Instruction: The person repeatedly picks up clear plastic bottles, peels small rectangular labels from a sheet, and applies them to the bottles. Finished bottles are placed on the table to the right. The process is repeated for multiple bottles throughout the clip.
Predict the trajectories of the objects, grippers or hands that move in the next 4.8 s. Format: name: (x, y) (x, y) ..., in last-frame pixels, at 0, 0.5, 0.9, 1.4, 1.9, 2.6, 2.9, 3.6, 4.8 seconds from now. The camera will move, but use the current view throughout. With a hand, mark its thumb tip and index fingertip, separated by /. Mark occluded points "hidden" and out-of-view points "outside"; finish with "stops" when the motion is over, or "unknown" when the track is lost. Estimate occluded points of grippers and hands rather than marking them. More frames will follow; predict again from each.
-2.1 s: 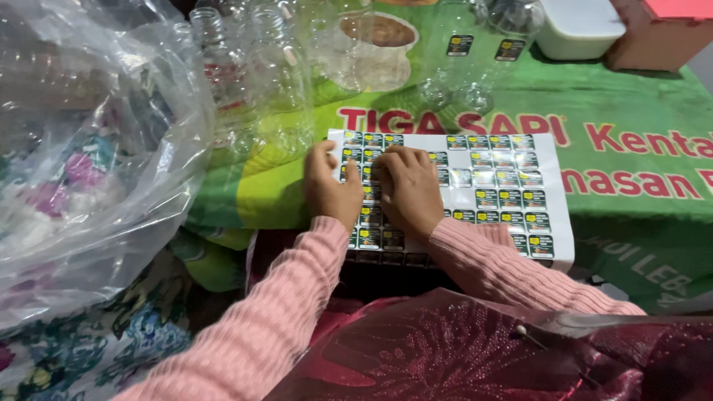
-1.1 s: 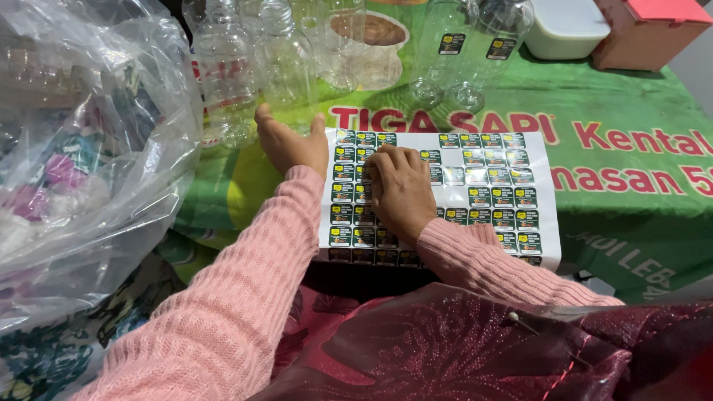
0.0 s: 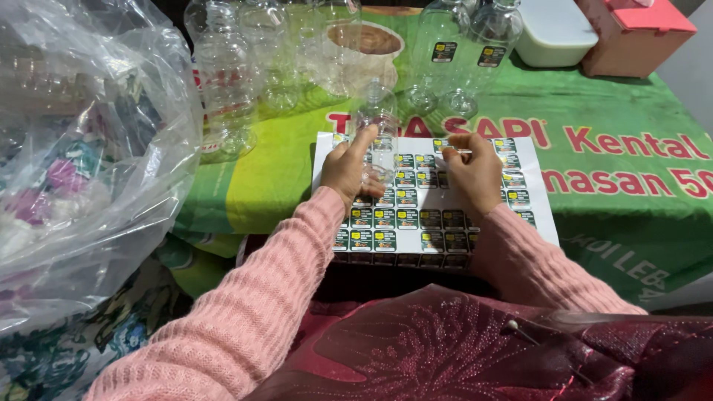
clear plastic bottle: (375, 139) (382, 130) (396, 125) stops
left hand: (373, 128)/(370, 144) (381, 130)/(352, 124) (457, 186)/(457, 160) (451, 157)/(447, 136) (455, 156)/(446, 137) (441, 148)/(435, 139) (440, 151)/(434, 136) (442, 149)/(436, 143) (447, 145)/(445, 132)
right hand: (445, 149)/(451, 142) (440, 162)/(448, 157) (476, 141)/(480, 130) (471, 139)/(472, 133) (468, 142)/(466, 137) stops

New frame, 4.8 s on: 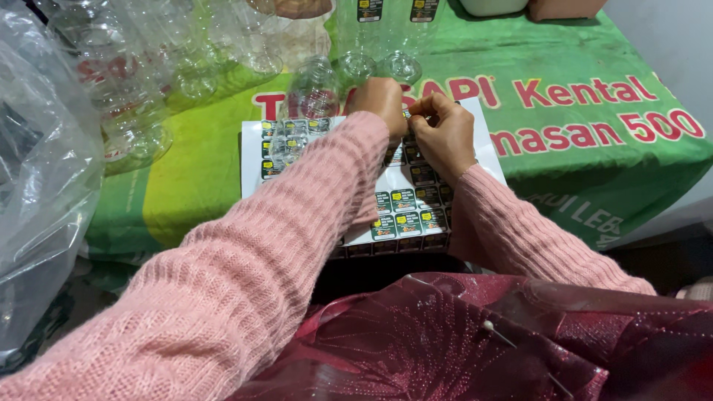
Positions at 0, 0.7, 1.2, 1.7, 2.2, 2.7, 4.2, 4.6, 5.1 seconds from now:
small black and yellow label: (403, 117) (403, 117) (403, 117) (403, 117) (403, 117) (403, 117) hidden (270, 115) (295, 121)
left hand: (396, 122)/(392, 107) (386, 124)/(383, 121) (384, 121)/(387, 114) (388, 119)/(385, 117) (385, 124)/(390, 119) (390, 125)/(382, 123) (318, 87)/(387, 107) (301, 116)/(390, 156) (322, 130)/(401, 177)
right hand: (415, 116)/(412, 111) (415, 114)/(412, 109) (415, 113)/(412, 109) (415, 112)/(412, 108) (414, 114)/(411, 110) (414, 118)/(411, 114) (417, 130)/(414, 110) (382, 95)/(361, 99) (350, 120)/(335, 122)

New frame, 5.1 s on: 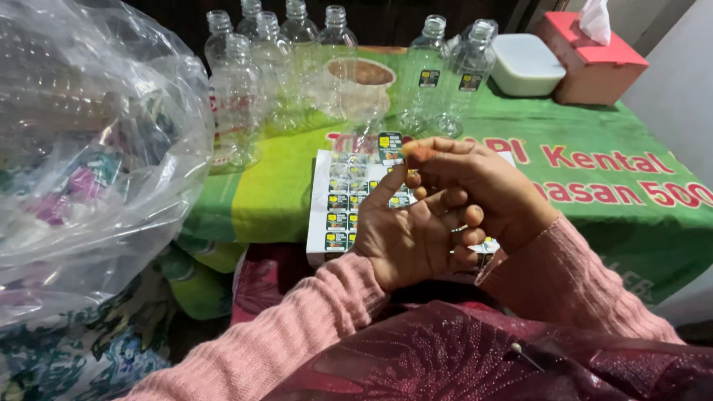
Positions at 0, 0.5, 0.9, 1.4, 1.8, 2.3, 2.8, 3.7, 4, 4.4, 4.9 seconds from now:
clear plastic bottle: (356, 147) (356, 147) (356, 147) (356, 147) (356, 147) (349, 145) (393, 166) (394, 214) (385, 218) stops
small black and yellow label: (390, 146) (413, 136) (417, 141) (408, 150) (401, 163) (436, 145) (458, 120) (429, 142) (407, 172) (395, 183) (395, 184)
left hand: (398, 159)/(460, 197) (424, 174)/(457, 189) (422, 164)/(420, 165) (410, 172)/(409, 170) (410, 178)/(406, 178) (372, 163)/(337, 116) (401, 183)/(369, 163) (404, 199)/(400, 201) (393, 202)/(383, 192) (378, 184)/(382, 192) (376, 182)/(380, 191)
right hand: (422, 153)/(409, 154) (434, 144)/(420, 155) (439, 149)/(431, 153) (431, 162)/(420, 163) (415, 168)/(413, 168) (445, 158)/(444, 156) (456, 142)/(463, 132) (428, 168)/(433, 152) (431, 177)/(415, 174) (420, 187)/(405, 187) (418, 187)/(403, 187)

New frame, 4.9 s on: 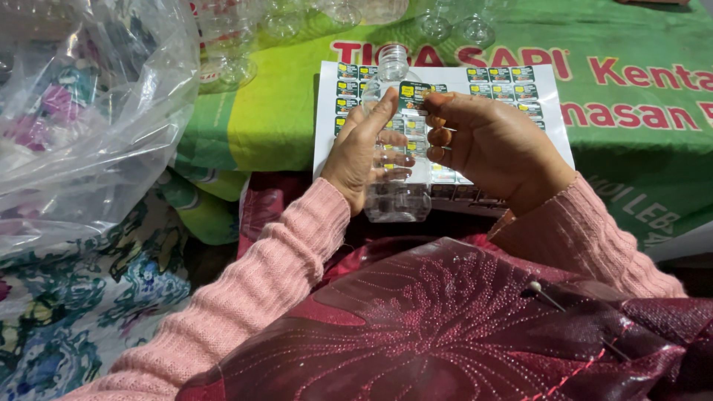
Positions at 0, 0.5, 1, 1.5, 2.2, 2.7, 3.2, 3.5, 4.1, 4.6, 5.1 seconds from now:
clear plastic bottle: (397, 137) (396, 137) (395, 138) (395, 137) (394, 138) (394, 140) (392, 142) (392, 143) (397, 145) (393, 138) (458, 53)
small black and yellow label: (414, 96) (414, 98) (414, 101) (412, 102) (410, 104) (409, 105) (404, 106) (403, 107) (397, 107) (396, 100) (471, 49)
left hand: (391, 93)/(395, 108) (390, 92)/(392, 108) (391, 95)/(392, 108) (386, 93)/(391, 108) (387, 94)/(390, 108) (405, 107)/(379, 108) (403, 111)/(376, 108) (402, 112)/(375, 109) (399, 105)/(390, 117) (391, 93)/(389, 100) (398, 68)/(389, 55)
right hand: (443, 101)/(425, 100) (441, 104)/(426, 106) (441, 107)/(428, 107) (439, 106)/(426, 108) (436, 105)/(424, 110) (432, 106)/(422, 115) (429, 109)/(420, 114) (425, 111)/(424, 121) (430, 110)/(421, 106) (425, 109)/(413, 110) (418, 122)/(461, 70)

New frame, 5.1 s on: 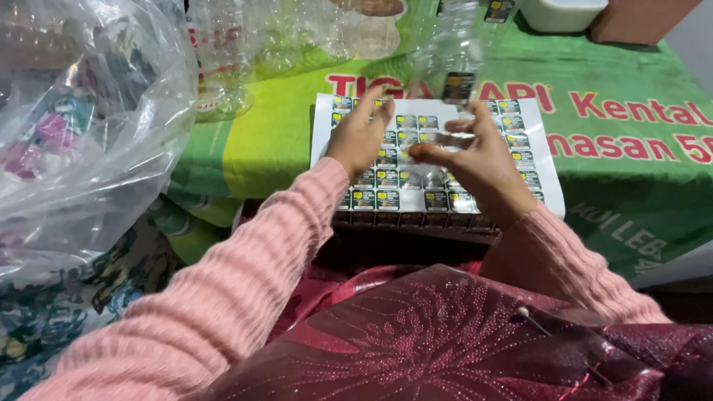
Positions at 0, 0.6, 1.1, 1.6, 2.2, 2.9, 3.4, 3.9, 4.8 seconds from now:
clear plastic bottle: (446, 89) (530, 54) (541, 37) (543, 37) (546, 34) (556, 20) (556, 20) (551, 16) (551, 16)
small black and yellow label: (458, 86) (529, 63) (539, 44) (552, 30) (555, 27) (558, 25) stops
left hand: (391, 101)/(383, 88) (427, 143)/(416, 113) (426, 145)/(417, 113) (426, 147)/(417, 114) (427, 148)/(418, 115) (427, 147)/(419, 114) (426, 149)/(419, 115) (428, 149)/(420, 114) (326, 113)/(296, 82)
right hand: (410, 151)/(449, 103) (471, 101)/(542, 59) (484, 81)/(554, 45) (499, 70)/(573, 37) (504, 81)/(562, 52) (501, 77)/(558, 53) (499, 78)/(557, 53) (529, 55)/(570, 42) (400, 125)/(401, 120)

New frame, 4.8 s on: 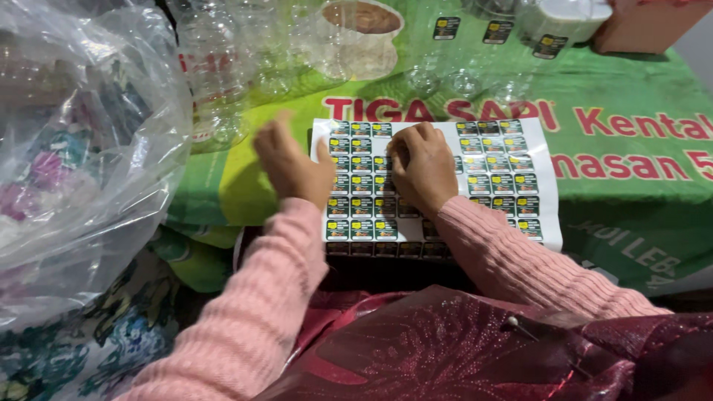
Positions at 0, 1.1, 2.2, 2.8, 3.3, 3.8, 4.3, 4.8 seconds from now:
clear plastic bottle: (214, 69) (320, 72) (333, 73) stops
left hand: (320, 143)/(289, 115) (356, 119)/(312, 101) (362, 127)/(309, 101) stops
right hand: (394, 152)/(395, 148) (391, 149)/(401, 138) (388, 137)/(393, 125) (387, 138)/(392, 121) (384, 138)/(391, 122) (381, 140)/(385, 131) (382, 141)/(389, 128) (396, 129)/(395, 117)

